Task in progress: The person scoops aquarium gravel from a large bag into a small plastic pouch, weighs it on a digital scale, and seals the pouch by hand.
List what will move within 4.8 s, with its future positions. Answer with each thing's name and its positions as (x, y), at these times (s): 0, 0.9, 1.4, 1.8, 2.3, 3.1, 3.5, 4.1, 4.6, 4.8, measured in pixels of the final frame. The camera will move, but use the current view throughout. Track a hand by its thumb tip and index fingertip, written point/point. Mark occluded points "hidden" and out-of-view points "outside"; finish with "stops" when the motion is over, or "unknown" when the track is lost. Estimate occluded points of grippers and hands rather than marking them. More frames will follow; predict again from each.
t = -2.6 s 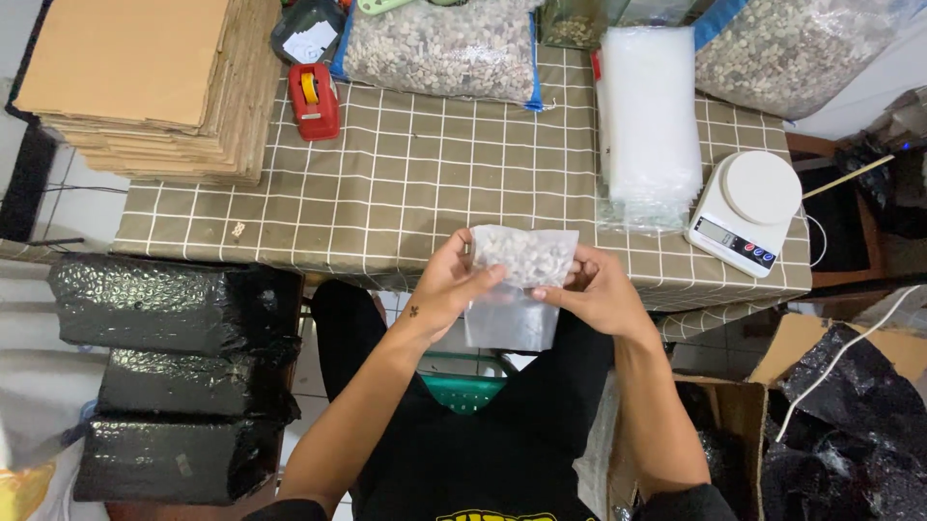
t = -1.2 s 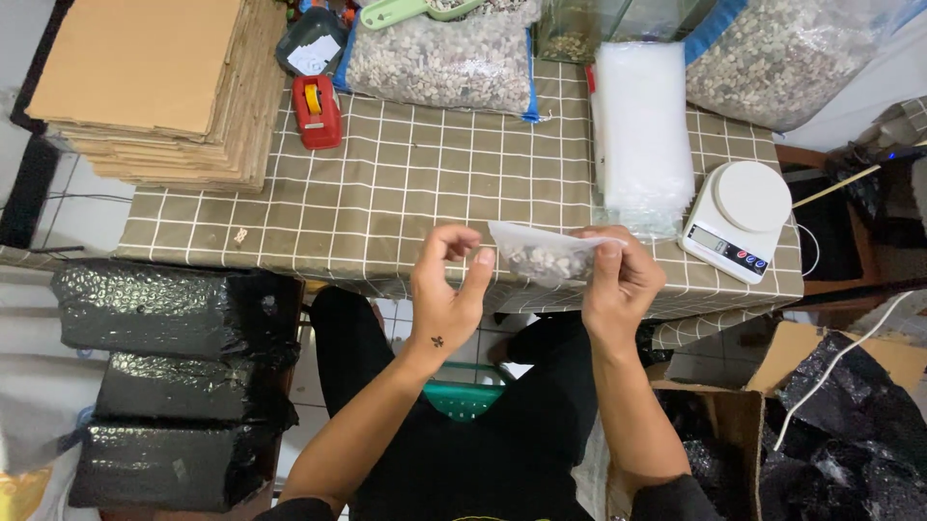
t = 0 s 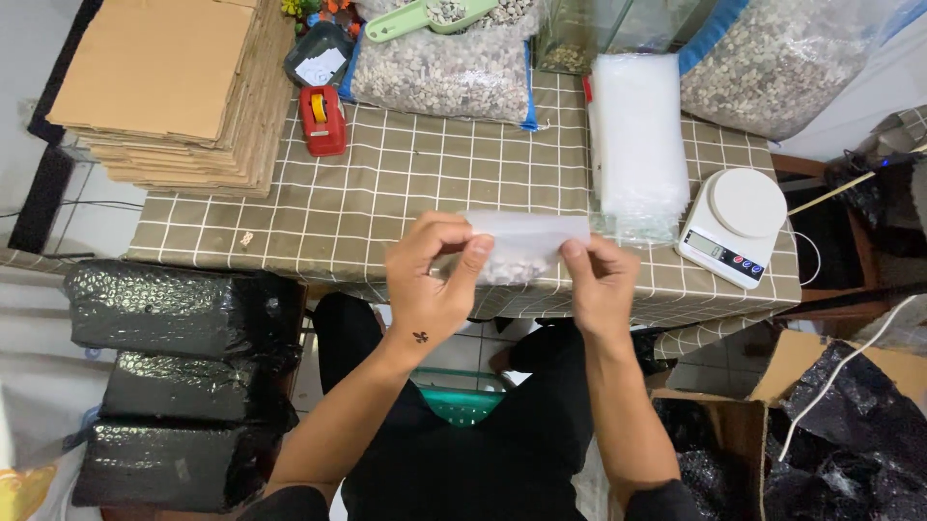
small clear plastic pouch of gravel: (524, 247) (517, 229) (481, 203) stops
left hand: (486, 236)/(482, 244) (467, 185)/(467, 203) (439, 166)/(437, 179) (494, 253)/(489, 222) (507, 289)/(490, 237) (498, 293)/(490, 240) (493, 292)/(488, 238) (473, 227)/(465, 200) (451, 216)/(452, 216) (452, 217)/(458, 202)
right hand: (560, 244)/(555, 242) (574, 166)/(554, 187) (492, 226)/(523, 160) (495, 223)/(487, 210) (490, 208)/(483, 193) (500, 212)/(490, 180) (501, 214)/(519, 208) (502, 215)/(526, 191) (507, 221)/(527, 212) (506, 215)/(508, 202)

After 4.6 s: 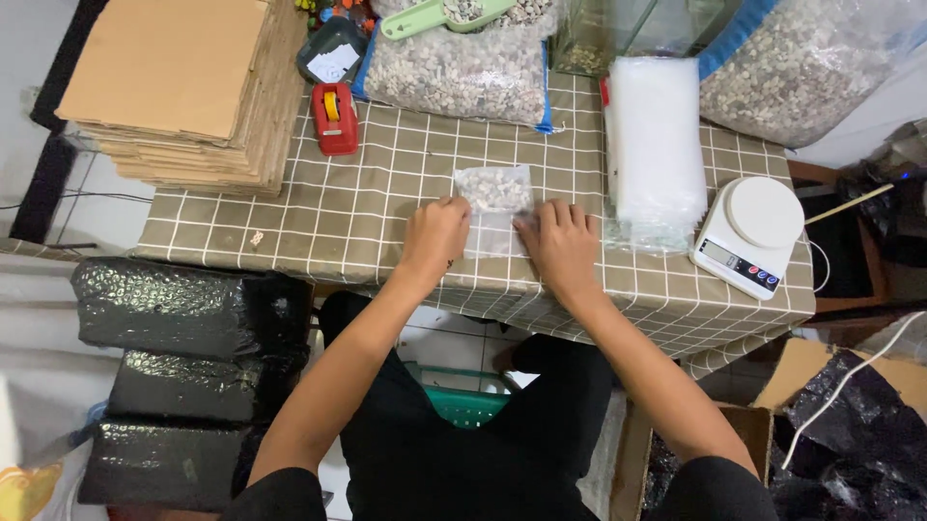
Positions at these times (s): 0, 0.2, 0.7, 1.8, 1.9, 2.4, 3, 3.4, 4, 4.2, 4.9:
left hand: (462, 219)/(462, 220) (464, 221)/(470, 206) (515, 206)/(529, 172) (530, 164)/(525, 165) (528, 157)/(521, 159) (530, 160)/(519, 166) (512, 128)/(516, 131) (532, 149)/(524, 160) (530, 150)/(512, 158) (533, 140)/(518, 151) (495, 215)/(494, 173)
right hand: (519, 227)/(539, 218) (518, 220)/(521, 207) (517, 242)/(523, 222) (490, 256)/(504, 214) stops

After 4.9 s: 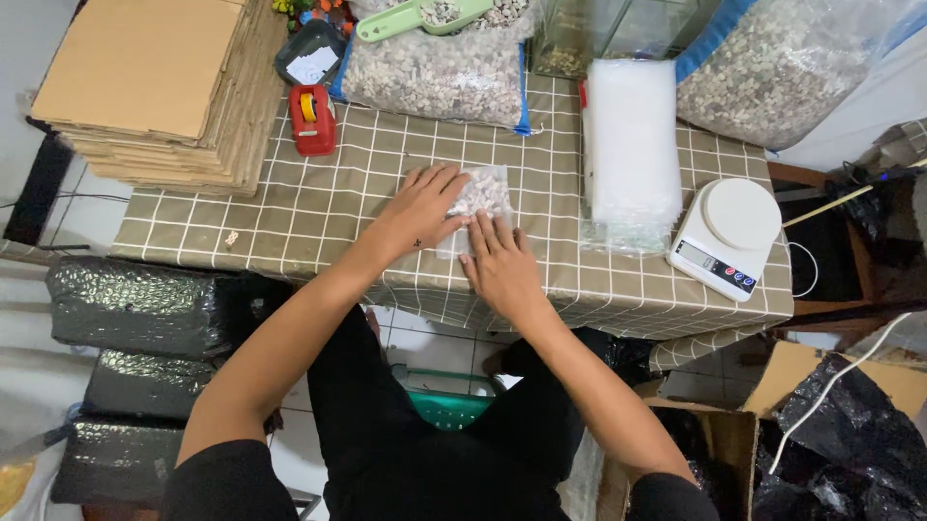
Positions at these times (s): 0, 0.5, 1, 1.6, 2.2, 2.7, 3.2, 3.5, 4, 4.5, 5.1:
small clear plastic pouch of gravel: (477, 205) (477, 206) (473, 207) (470, 215) (457, 224) (455, 222) (465, 218) (478, 224) (480, 219) (475, 221) (468, 225)
left hand: (469, 218)/(468, 177) (459, 221)/(473, 174) (466, 230)/(467, 179) (467, 301)/(462, 251) (462, 316)/(459, 269) (460, 312)/(459, 267) (452, 257)/(463, 232) (493, 222)/(498, 194) (506, 229)/(495, 187) (512, 217)/(504, 187) (506, 174)/(503, 173)
right hand: (462, 259)/(472, 220) (474, 257)/(480, 203) (476, 236)/(481, 189) (480, 291)/(483, 252) (466, 230)/(451, 223) (450, 227)/(436, 216) (473, 244)/(494, 197) (476, 261)/(494, 225) (478, 274)/(495, 241) (474, 269)/(490, 228) (474, 268)/(493, 226)

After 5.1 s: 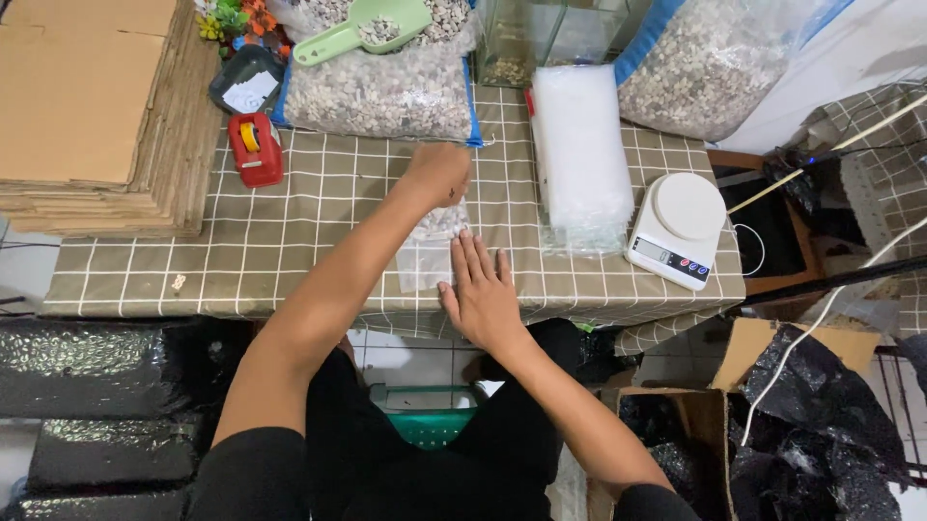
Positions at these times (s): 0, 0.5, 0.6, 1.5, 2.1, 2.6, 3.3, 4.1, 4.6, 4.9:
left hand: (464, 187)/(460, 185) (462, 174)/(461, 171) (462, 177)/(460, 175) (461, 182)/(448, 194) (452, 188)/(449, 197) (443, 186)/(453, 174) (424, 178)/(436, 171) (386, 194)/(384, 199) (413, 256)/(420, 247) (415, 257)/(418, 246)
right hand: (441, 286)/(455, 242) (440, 285)/(455, 241) (440, 285)/(455, 241) (440, 286)/(454, 242) (440, 287)/(454, 243) (456, 185)/(454, 179) (458, 181)/(457, 183) (458, 180)/(462, 183) (462, 184)/(467, 188) (446, 244)/(453, 243)

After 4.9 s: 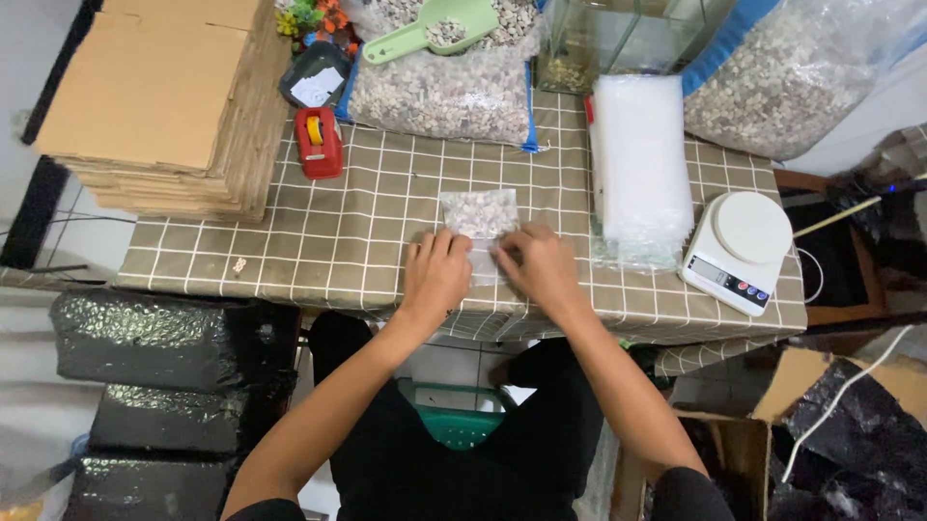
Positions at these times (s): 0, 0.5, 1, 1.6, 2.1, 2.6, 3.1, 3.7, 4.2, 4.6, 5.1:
left hand: (463, 261)/(467, 250) (461, 258)/(465, 239) (461, 260)/(471, 219) (457, 243)/(451, 226) (448, 235)/(447, 236) (448, 238)/(449, 232) (490, 255)/(482, 211) (459, 234)/(463, 193) (495, 323)/(477, 271) (493, 325)/(477, 271) (484, 328)/(476, 271)
right hand: (496, 251)/(503, 250) (496, 254)/(501, 233) (494, 256)/(495, 225) (492, 259)/(510, 233) (493, 258)/(507, 230) (492, 259)/(507, 230) (495, 258)/(502, 220) (475, 248)/(476, 201) (441, 234)/(433, 188) (452, 183)/(447, 159) (443, 205)/(448, 173)

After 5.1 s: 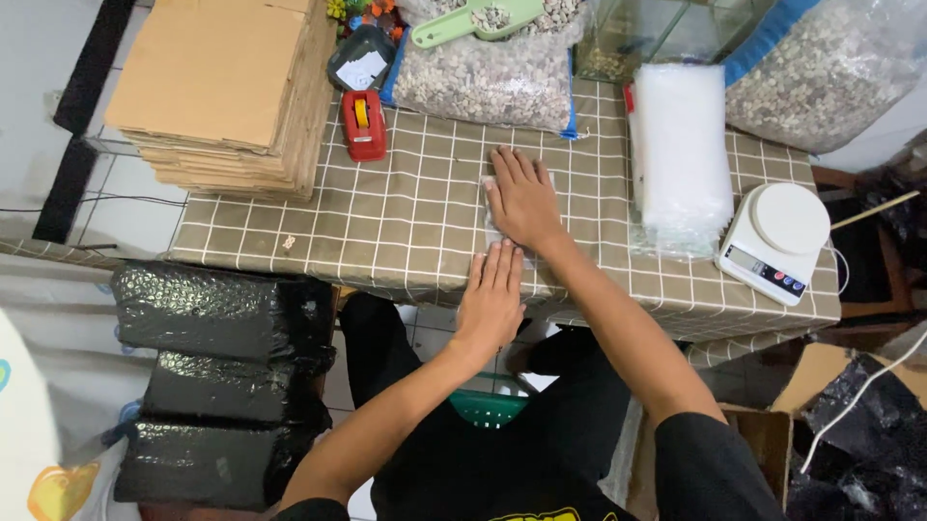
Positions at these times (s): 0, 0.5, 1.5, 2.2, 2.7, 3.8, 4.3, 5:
small clear plastic pouch of gravel: (514, 219) (518, 217) (527, 223) (535, 242) (532, 230) (528, 230) (529, 233) (549, 149)
left hand: (522, 308)/(517, 251) (516, 305)/(519, 253) (503, 264)/(483, 266) (505, 275)/(506, 254) (495, 228)/(499, 230) (495, 209)/(492, 213) (498, 210)/(494, 211) (519, 159)/(513, 157)
right hand: (487, 186)/(492, 155) (533, 253)/(530, 222) (557, 260)/(571, 260) (576, 267)/(566, 256) (567, 218)/(565, 215) (551, 220)/(550, 212) (552, 221)/(548, 216) (569, 173)/(571, 169)

